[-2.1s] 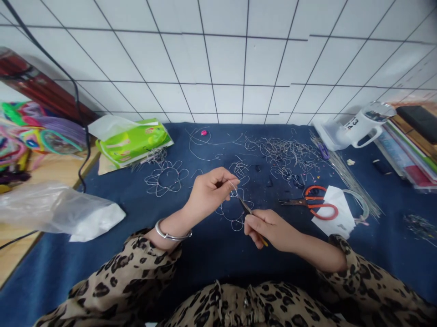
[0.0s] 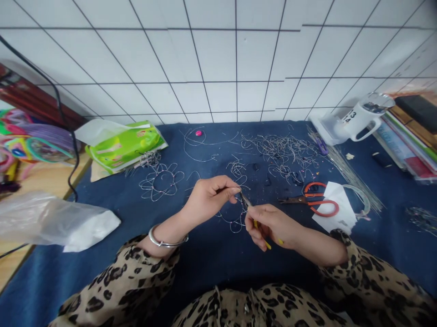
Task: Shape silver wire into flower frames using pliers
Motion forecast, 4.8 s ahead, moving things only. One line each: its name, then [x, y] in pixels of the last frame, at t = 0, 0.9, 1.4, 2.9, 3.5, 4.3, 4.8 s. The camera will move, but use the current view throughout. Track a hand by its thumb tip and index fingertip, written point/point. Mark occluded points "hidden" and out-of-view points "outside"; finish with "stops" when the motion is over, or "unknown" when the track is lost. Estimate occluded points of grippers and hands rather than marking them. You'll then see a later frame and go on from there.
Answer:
left hand: [238, 189]/[240, 190] [236, 189]/[235, 195] [235, 190]/[234, 197] [235, 189]/[229, 199] [235, 189]/[231, 200] [234, 186]/[235, 189] [235, 187]/[236, 190]
right hand: [250, 208]/[250, 229] [245, 212]/[249, 230] [247, 214]/[253, 229] [246, 213]/[250, 227] [247, 213]/[251, 229] [245, 216]/[247, 234] [248, 212]/[249, 230]

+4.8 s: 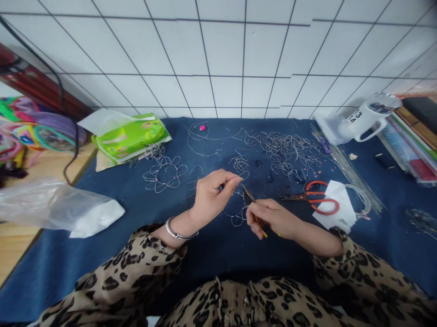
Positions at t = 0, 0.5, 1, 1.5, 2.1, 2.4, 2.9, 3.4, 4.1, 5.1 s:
yellow-handled pliers: [251, 200] [251, 199] [251, 199] [250, 200] [249, 202] [252, 202] [263, 183] [266, 184] [270, 185] [269, 187]
short silver wire petal piece: [242, 182] [242, 181] [241, 184] [239, 183] [239, 184] [237, 182] [226, 168] [226, 169] [224, 167] [228, 168]
left hand: [239, 180]/[239, 183] [238, 180]/[238, 184] [238, 180]/[240, 184] [238, 177]/[239, 183] [239, 178]/[239, 184] [233, 174]/[234, 180] [224, 165]/[226, 170] [224, 166]/[226, 170] [221, 163]/[224, 167] [226, 165]/[228, 169]
right hand: [251, 205]/[251, 223] [251, 204]/[251, 221] [252, 205]/[252, 225] [251, 207]/[252, 225] [250, 211]/[253, 226] [251, 209]/[257, 223] [259, 189]/[258, 198] [261, 189]/[256, 191] [261, 193]/[259, 193] [260, 193]/[258, 195]

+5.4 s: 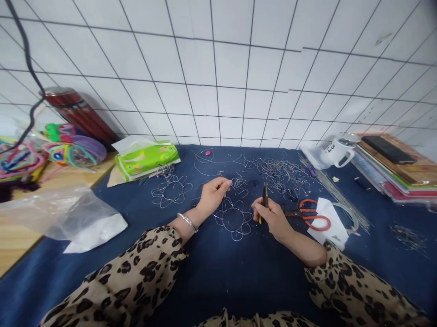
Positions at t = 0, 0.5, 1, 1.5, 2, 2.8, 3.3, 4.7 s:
yellow-handled pliers: [265, 200] [262, 199] [263, 200] [261, 199] [262, 200] [258, 191] [250, 190] [250, 194]
short silver wire petal piece: [232, 185] [234, 184] [233, 184] [236, 187] [238, 189] [242, 192] [241, 196] [240, 202]
left hand: [230, 182]/[231, 187] [232, 182]/[232, 188] [232, 183]/[232, 188] [234, 185]/[235, 190] [236, 188]/[236, 192] [238, 192]/[239, 195] [239, 194]/[241, 194] [237, 209]/[234, 202]
right hand: [256, 205]/[255, 207] [255, 204]/[253, 206] [255, 204]/[252, 207] [254, 205]/[251, 207] [254, 206]/[252, 208] [248, 199]/[247, 199] [240, 201]/[241, 197] [245, 201]/[245, 203]

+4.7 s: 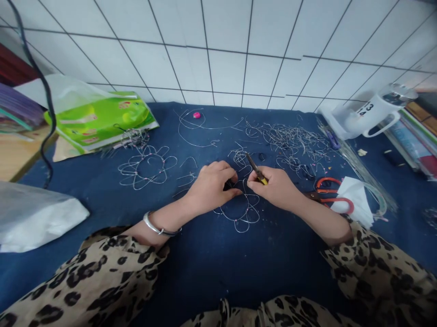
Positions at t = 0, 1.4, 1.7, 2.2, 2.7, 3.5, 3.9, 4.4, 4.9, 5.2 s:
yellow-handled pliers: [258, 173] [258, 182] [256, 183] [258, 176] [259, 175] [258, 179] [250, 182] stops
silver wire flower frame: [236, 206] [234, 205] [232, 205] [234, 205] [234, 206] [231, 206] [225, 198] stops
left hand: [240, 191]/[236, 183] [238, 181]/[243, 184] [237, 181]/[242, 185] [239, 185]/[242, 182] [239, 187]/[243, 182] [239, 181]/[238, 182] [233, 173]/[233, 177] stops
right hand: [251, 183]/[252, 185] [251, 186]/[250, 189] [250, 186]/[250, 189] [251, 183]/[250, 186] [250, 182]/[251, 185] [249, 183]/[250, 185] [262, 185]/[265, 186] [265, 185]/[264, 186] [264, 183]/[262, 184] [263, 182]/[261, 182]

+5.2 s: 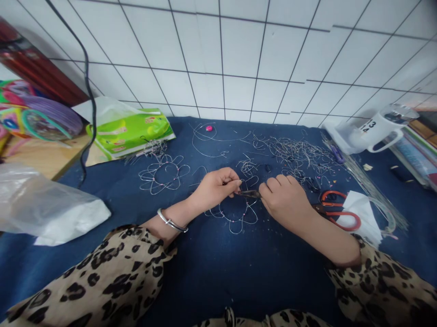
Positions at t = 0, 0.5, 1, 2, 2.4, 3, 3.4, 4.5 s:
yellow-handled pliers: [253, 193] [253, 194] [254, 195] [258, 189] [258, 189] [259, 188] [243, 184] [258, 176]
left hand: [240, 182]/[239, 186] [241, 183]/[239, 186] [242, 184]/[240, 188] [237, 188]/[245, 188] [238, 189]/[246, 192] [239, 189]/[244, 189] [237, 188]/[240, 185] [238, 181]/[244, 181]
right hand: [269, 192]/[266, 193] [267, 192]/[264, 191] [264, 196]/[267, 198] [256, 193]/[262, 196] [256, 193]/[260, 194] [257, 192]/[263, 195] [243, 192]/[249, 192] [248, 189]/[249, 190]

